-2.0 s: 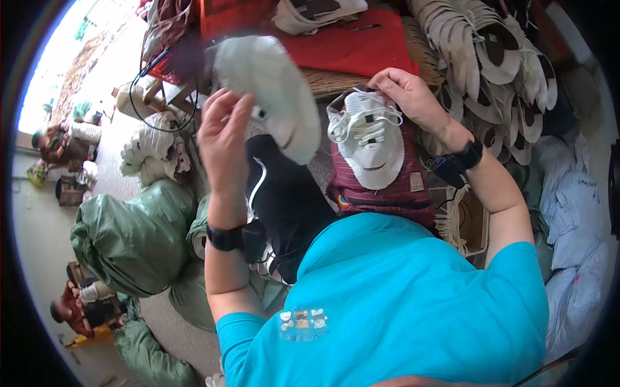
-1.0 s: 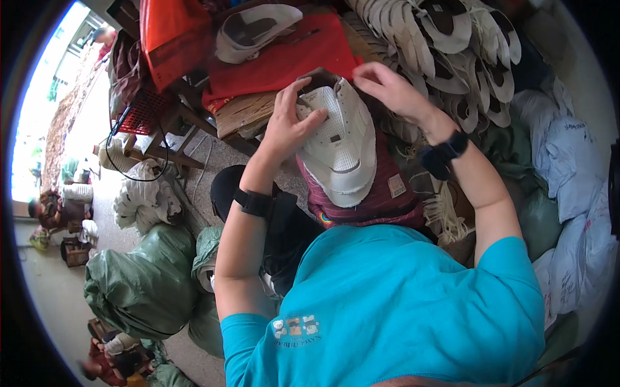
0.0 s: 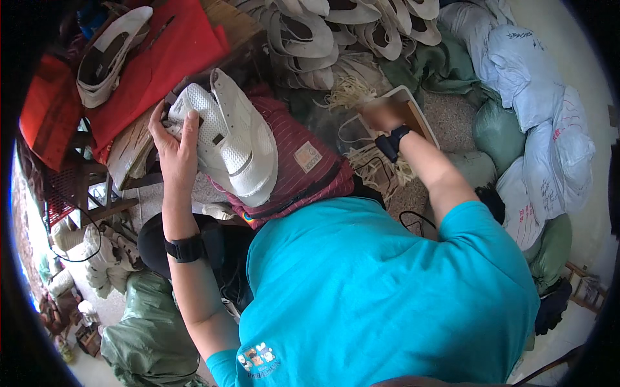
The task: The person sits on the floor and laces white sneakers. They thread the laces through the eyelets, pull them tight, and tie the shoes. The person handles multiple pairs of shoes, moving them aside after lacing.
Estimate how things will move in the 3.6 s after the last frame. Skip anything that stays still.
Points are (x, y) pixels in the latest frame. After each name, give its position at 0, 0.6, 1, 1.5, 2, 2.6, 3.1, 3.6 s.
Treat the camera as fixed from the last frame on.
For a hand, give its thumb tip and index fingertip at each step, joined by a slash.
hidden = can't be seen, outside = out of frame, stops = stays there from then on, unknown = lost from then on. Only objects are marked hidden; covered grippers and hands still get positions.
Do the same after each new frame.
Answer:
white sneaker upper: (227, 137) (200, 140) (200, 140) (200, 140) (200, 140) (215, 146) stops
flat white shoelace: hidden (324, 91) (264, 126) (283, 101) (228, 151) (230, 129) (226, 135) (222, 138)
left hand: (192, 112)/(165, 103) (230, 135)/(190, 94) (270, 155)/(263, 122) (233, 168)/(240, 159) (235, 162)/(232, 167) (235, 151)/(219, 136) stops
right hand: (361, 110)/(369, 118) (329, 94)/(323, 103) (272, 126)/(274, 132) (344, 54)/(352, 55) (237, 154)/(220, 147) (242, 128)/(236, 123) (237, 130)/(235, 128) (231, 135)/(229, 130)

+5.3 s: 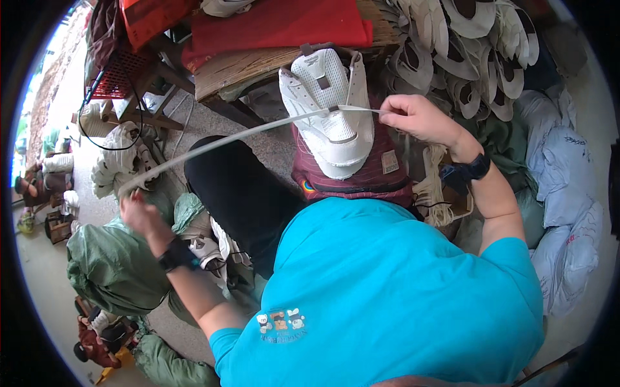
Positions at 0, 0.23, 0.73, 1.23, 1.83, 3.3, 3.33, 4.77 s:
white sneaker upper: (332, 114) (332, 114) (332, 114) (332, 114) (336, 114) stops
flat white shoelace: (308, 115) (311, 119) (342, 108) (336, 107) (332, 108) (345, 106) (346, 106) (335, 103)
left hand: (131, 194)/(133, 189) (124, 220)/(127, 218) (288, 110)/(302, 112) (315, 115)/(318, 129) (308, 122)/(313, 98) (337, 86)/(331, 86) (338, 87)/(331, 85) (316, 66)/(318, 63)
right hand: (383, 119)/(383, 118) (416, 121)/(419, 120) (469, 128)/(468, 122) (433, 106)/(425, 102) (358, 97)/(354, 104) (369, 110)/(356, 88) (368, 111)/(356, 88) (345, 59)/(335, 63)

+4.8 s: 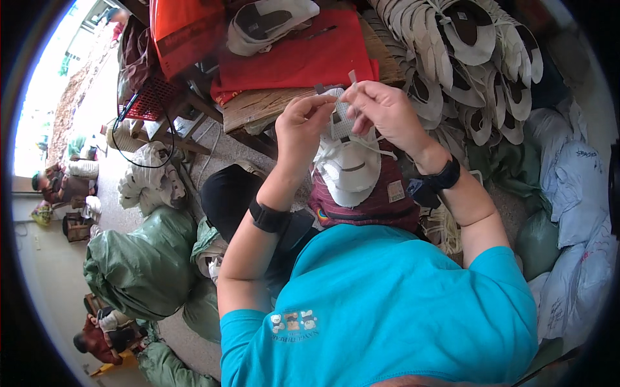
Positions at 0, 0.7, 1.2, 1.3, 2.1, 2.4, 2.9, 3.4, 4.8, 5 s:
flat white shoelace: (346, 139) (337, 136) (364, 91) (314, 71) (309, 91) (303, 102) (278, 87) (340, 137) stops
left hand: (329, 106)/(330, 102) (305, 102)/(319, 100) (350, 120)/(373, 139) (300, 83)/(335, 100) (253, 57)/(301, 61) (225, 66)/(256, 59) (170, 100)/(183, 94) (155, 156)/(156, 159) (318, 144)/(325, 155) (319, 149)/(323, 159)
right hand: (353, 100)/(345, 104) (321, 84)/(313, 86) outside outside (347, 151)/(343, 132) (333, 132)/(328, 134) (346, 74)/(331, 76) (473, 79)/(466, 75) (365, 133)/(368, 127) (367, 137)/(367, 129)

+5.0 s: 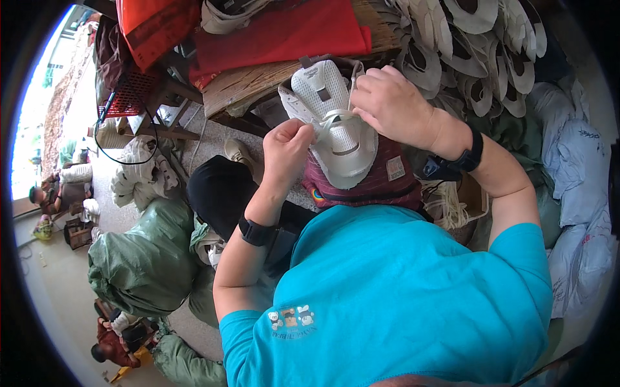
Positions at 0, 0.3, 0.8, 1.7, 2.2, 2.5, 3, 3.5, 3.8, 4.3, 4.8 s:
flat white shoelace: (333, 115) (336, 114) (336, 113) (358, 110) (341, 109) (328, 112) (334, 101) (330, 103) (328, 103) (330, 107) (328, 110)
left hand: (309, 127)/(314, 137) (312, 124)/(310, 115) (316, 113)/(310, 111) (349, 101)/(355, 92) (318, 14)/(342, 11) (207, 60)/(216, 47) (127, 147)/(128, 141) (104, 168)/(105, 169) (156, 124)/(158, 119) (300, 116)/(292, 103) (295, 110)/(292, 106)
right hand: (362, 112)/(361, 103) (362, 104)/(355, 88) (364, 108)/(360, 92) (368, 102)/(366, 92) (344, 76)/(329, 76) (326, 49)/(316, 60) (498, 27)/(491, 25) (526, 31)/(521, 28) (406, 56)/(398, 56) (357, 101)/(353, 92) (347, 109)/(354, 111)

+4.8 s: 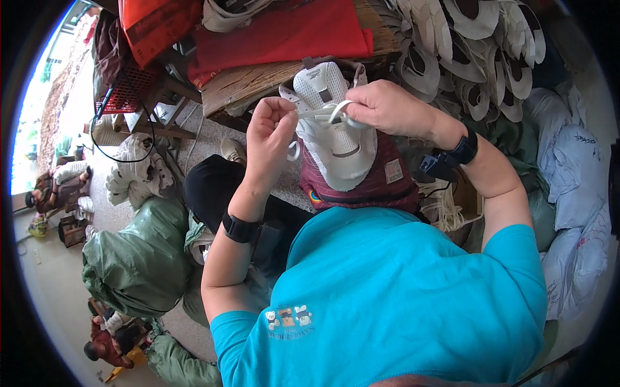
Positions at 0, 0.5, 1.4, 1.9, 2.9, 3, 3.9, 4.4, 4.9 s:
left hand: (295, 111)/(292, 107) (288, 119)/(287, 111) (273, 119)/(274, 106) (301, 117)/(301, 122) (303, 117)/(298, 110) (300, 114)/(298, 97) (332, 69)/(326, 70) (317, 73)/(291, 60) (333, 73)/(319, 57)
right hand: (347, 111)/(353, 113) (340, 112)/(352, 111) (372, 93)/(365, 99) (379, 73)/(370, 78) (358, 94)/(373, 103) (360, 95)/(373, 103) (359, 104)/(369, 98) (362, 103)/(358, 86) (350, 97)/(353, 94)

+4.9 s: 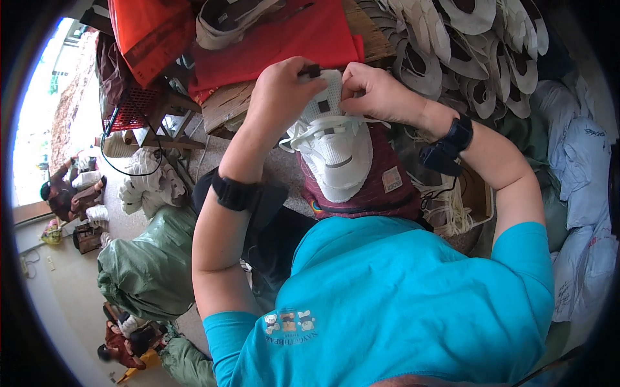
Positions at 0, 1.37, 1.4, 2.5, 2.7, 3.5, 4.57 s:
left hand: (324, 84)/(311, 69) (314, 116)/(311, 108) (314, 116)/(311, 109) (295, 125)/(298, 111) (303, 120)/(302, 104) (310, 110)/(312, 87) (195, 132)/(193, 135)
right hand: (344, 107)/(347, 104) (330, 103)/(328, 90) (329, 103)/(326, 90) (342, 181)/(327, 181) (341, 185)/(329, 182) (340, 98)/(340, 91) (457, 16)/(466, 31)

